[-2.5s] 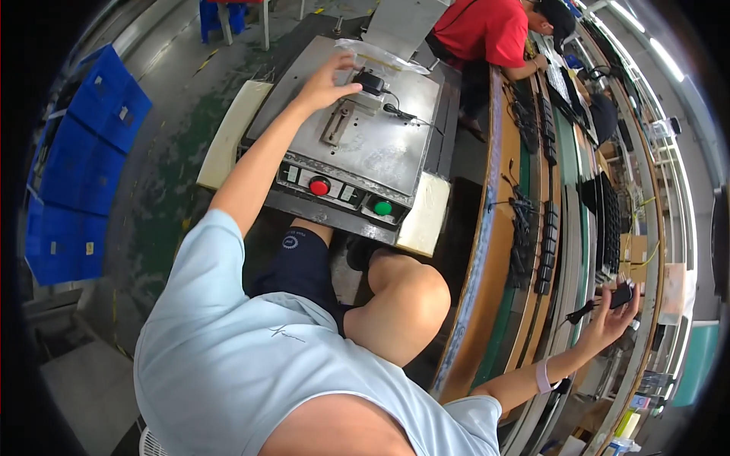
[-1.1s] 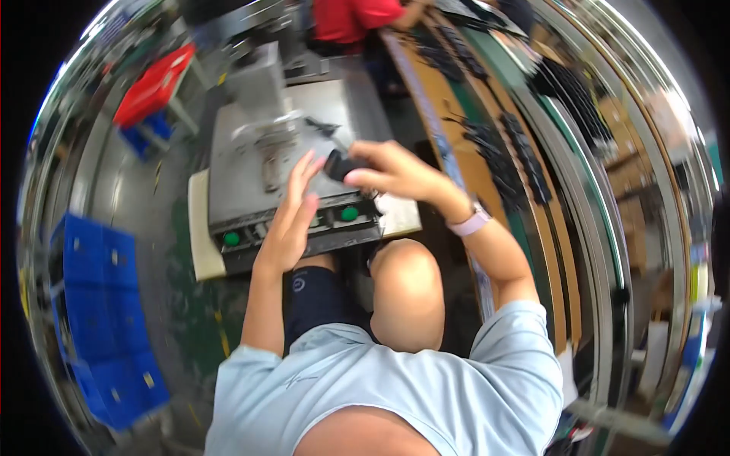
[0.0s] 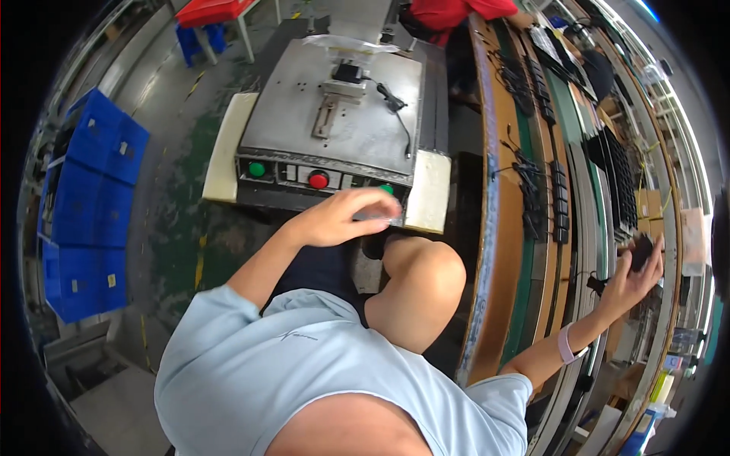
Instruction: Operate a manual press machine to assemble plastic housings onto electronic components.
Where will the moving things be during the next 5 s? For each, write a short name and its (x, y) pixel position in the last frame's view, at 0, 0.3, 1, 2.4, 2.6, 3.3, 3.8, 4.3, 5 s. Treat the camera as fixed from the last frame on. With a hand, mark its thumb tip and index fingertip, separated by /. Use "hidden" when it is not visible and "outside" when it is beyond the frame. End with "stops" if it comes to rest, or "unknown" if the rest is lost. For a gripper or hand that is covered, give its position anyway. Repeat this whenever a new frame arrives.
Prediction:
black power adapter with cable: (348, 73) (348, 73) (348, 73) (273, 196) (276, 206) (326, 152) (619, 260) hidden hidden
black power adapter with cable: (639, 251) (480, 182) (383, 154) (343, 71) (339, 73) hidden hidden (352, 72) (273, 146)
black power adapter with cable: hidden hidden hidden hidden hidden hidden hidden (577, 239) (380, 72)
left hand: (379, 227)/(393, 214) (475, 197)/(499, 175) (393, 178)/(399, 148) (262, 181)/(272, 174) (267, 191)/(276, 185) (338, 158)/(334, 131) (342, 233)/(353, 231) (322, 119)/(325, 113) (257, 148)/(273, 116)
right hand: (629, 252)/(656, 235) (481, 191)/(482, 144) (407, 176)/(408, 153) (360, 81)/(350, 59) (352, 90)/(341, 61) (354, 196)/(348, 143) (609, 247)/(613, 249) (567, 232)/(582, 236) (388, 79)/(389, 57)

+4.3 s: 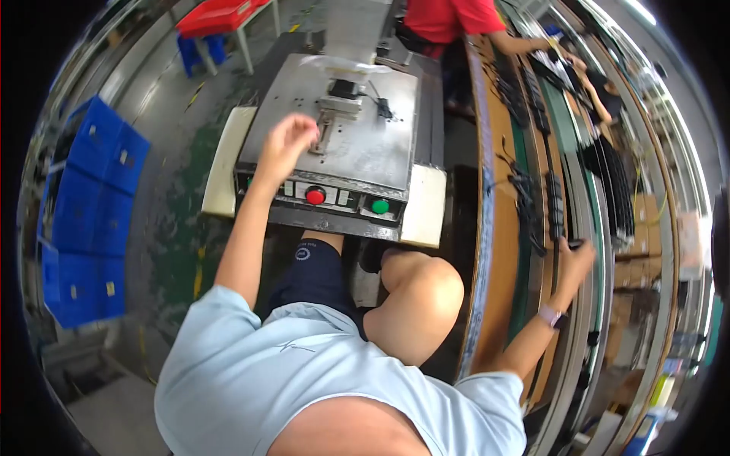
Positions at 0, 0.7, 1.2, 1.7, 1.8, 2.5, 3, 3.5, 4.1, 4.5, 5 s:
black power adapter with cable: (342, 88) (266, 164) (256, 201) (290, 188) (348, 172) hidden hidden hidden hidden hidden hidden
black power adapter with cable: (574, 245) (369, 86) (332, 87) (335, 90) (335, 90) (335, 90) (335, 90) (267, 141) (265, 187) (559, 160) hidden
black power adapter with cable: hidden hidden hidden hidden hidden hidden (625, 187) (359, 85) (335, 90) stops
left hand: (313, 135)/(317, 129) (250, 166)/(265, 133) (271, 202)/(264, 192) (309, 193)/(305, 176) (360, 177)/(359, 147) (349, 278)/(360, 267) (321, 93)/(313, 76) (248, 146)/(268, 114) (283, 185)/(274, 169) (337, 204)/(355, 186) (347, 249)/(356, 250)
right hand: (563, 238)/(579, 241) (379, 93)/(379, 70) (346, 105)/(339, 78) (357, 208)/(351, 161) (348, 214)/(347, 195) (571, 243)/(581, 246) (612, 189)/(635, 169) (367, 99)/(366, 75) (368, 208)/(356, 156) (549, 180)/(557, 170) (534, 325)/(551, 324)

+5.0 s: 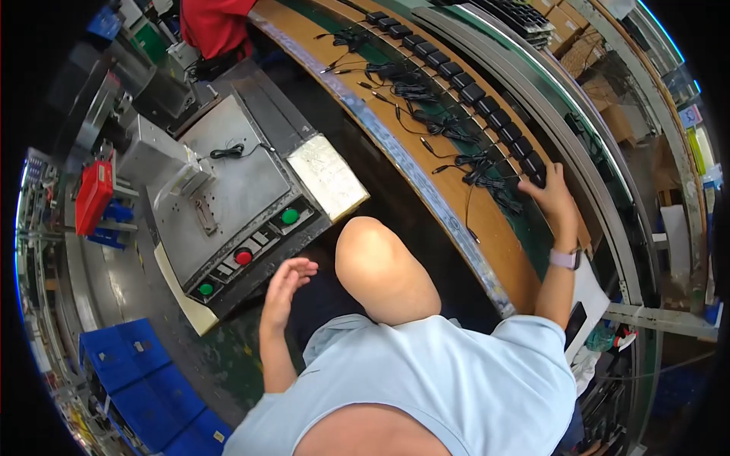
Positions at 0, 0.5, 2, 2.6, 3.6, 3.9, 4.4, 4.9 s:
black power adapter with cable: (179, 182) (179, 182) (211, 305) (202, 298) (192, 263) (206, 295) (184, 293) (531, 40)
black power adapter with cable: (538, 176) (593, 60) (180, 174) stops
left hand: (295, 272)/(307, 263) (196, 177)/(176, 169) (222, 297)/(211, 295) (219, 279)/(204, 275) (203, 255)/(189, 251) (207, 284)/(198, 287) (190, 273)/(182, 262) (250, 276)/(261, 256)
right hand: (527, 183)/(544, 168) (581, 85)/(598, 31) (201, 177)/(180, 172) (295, 227)/(247, 204) (273, 248)/(225, 220) (303, 213)/(258, 192) (246, 256)/(215, 224) (516, 49)/(526, 45)

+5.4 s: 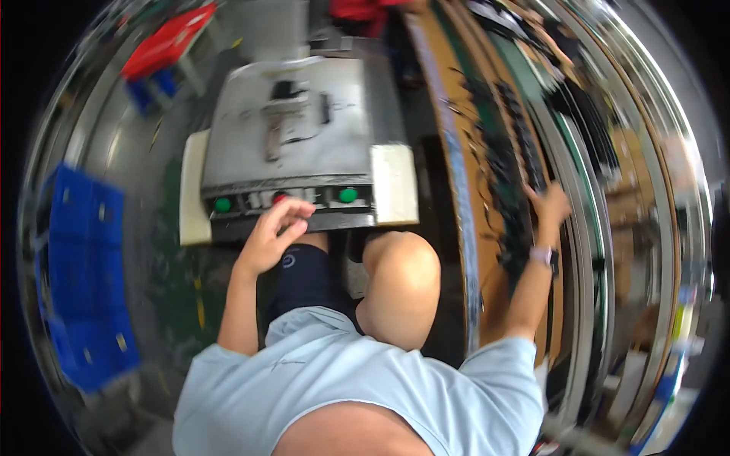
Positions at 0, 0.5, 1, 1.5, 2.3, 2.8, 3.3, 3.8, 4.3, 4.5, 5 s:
black power adapter with cable: (285, 89) (284, 90) (220, 229) (240, 207) hidden hidden hidden hidden hidden hidden hidden
black power adapter with cable: hidden (529, 60) (275, 92) (279, 93) (279, 93) (279, 93) (287, 82) (214, 200) (226, 212) (304, 158) hidden
black power adapter with cable: hidden hidden hidden hidden hidden (622, 166) (385, 77) (279, 90) stops
left hand: (301, 225)/(308, 210) (284, 97)/(270, 73) (218, 224)/(220, 201) (261, 200)/(251, 183) (317, 260)/(327, 247) (270, 114)/(260, 100) (283, 91)/(269, 64) (212, 203)/(223, 171) (255, 204)/(242, 188) (308, 175)/(301, 147) (303, 241)/(313, 234)
right hand: (527, 186)/(548, 192) (515, 80)/(526, 51) (288, 99)/(279, 80) (346, 195)/(323, 147) (557, 200)/(571, 206) (606, 154)/(628, 147) (384, 83)/(385, 64) (292, 104)/(281, 80) (335, 205)/(313, 154) (323, 184)/(319, 178) (583, 206)/(593, 213)

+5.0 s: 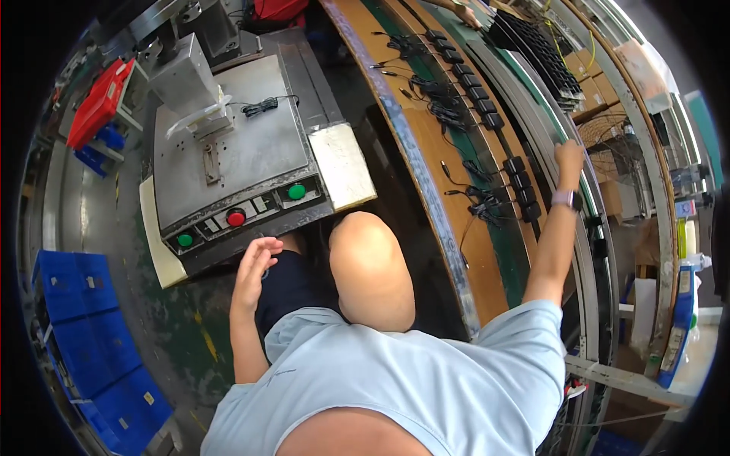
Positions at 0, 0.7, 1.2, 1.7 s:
black power adapter with cable: (205, 114) (205, 114) (202, 104) (185, 245)
black power adapter with cable: hidden (581, 61) (297, 60) (208, 109)
left hand: (266, 249)/(276, 238) (205, 118)/(186, 102) (208, 116)/(188, 93) (195, 242)/(184, 226)
right hand: (554, 138)/(567, 143) (550, 62)/(576, 41) (291, 71)/(291, 47) (230, 132)/(208, 103)

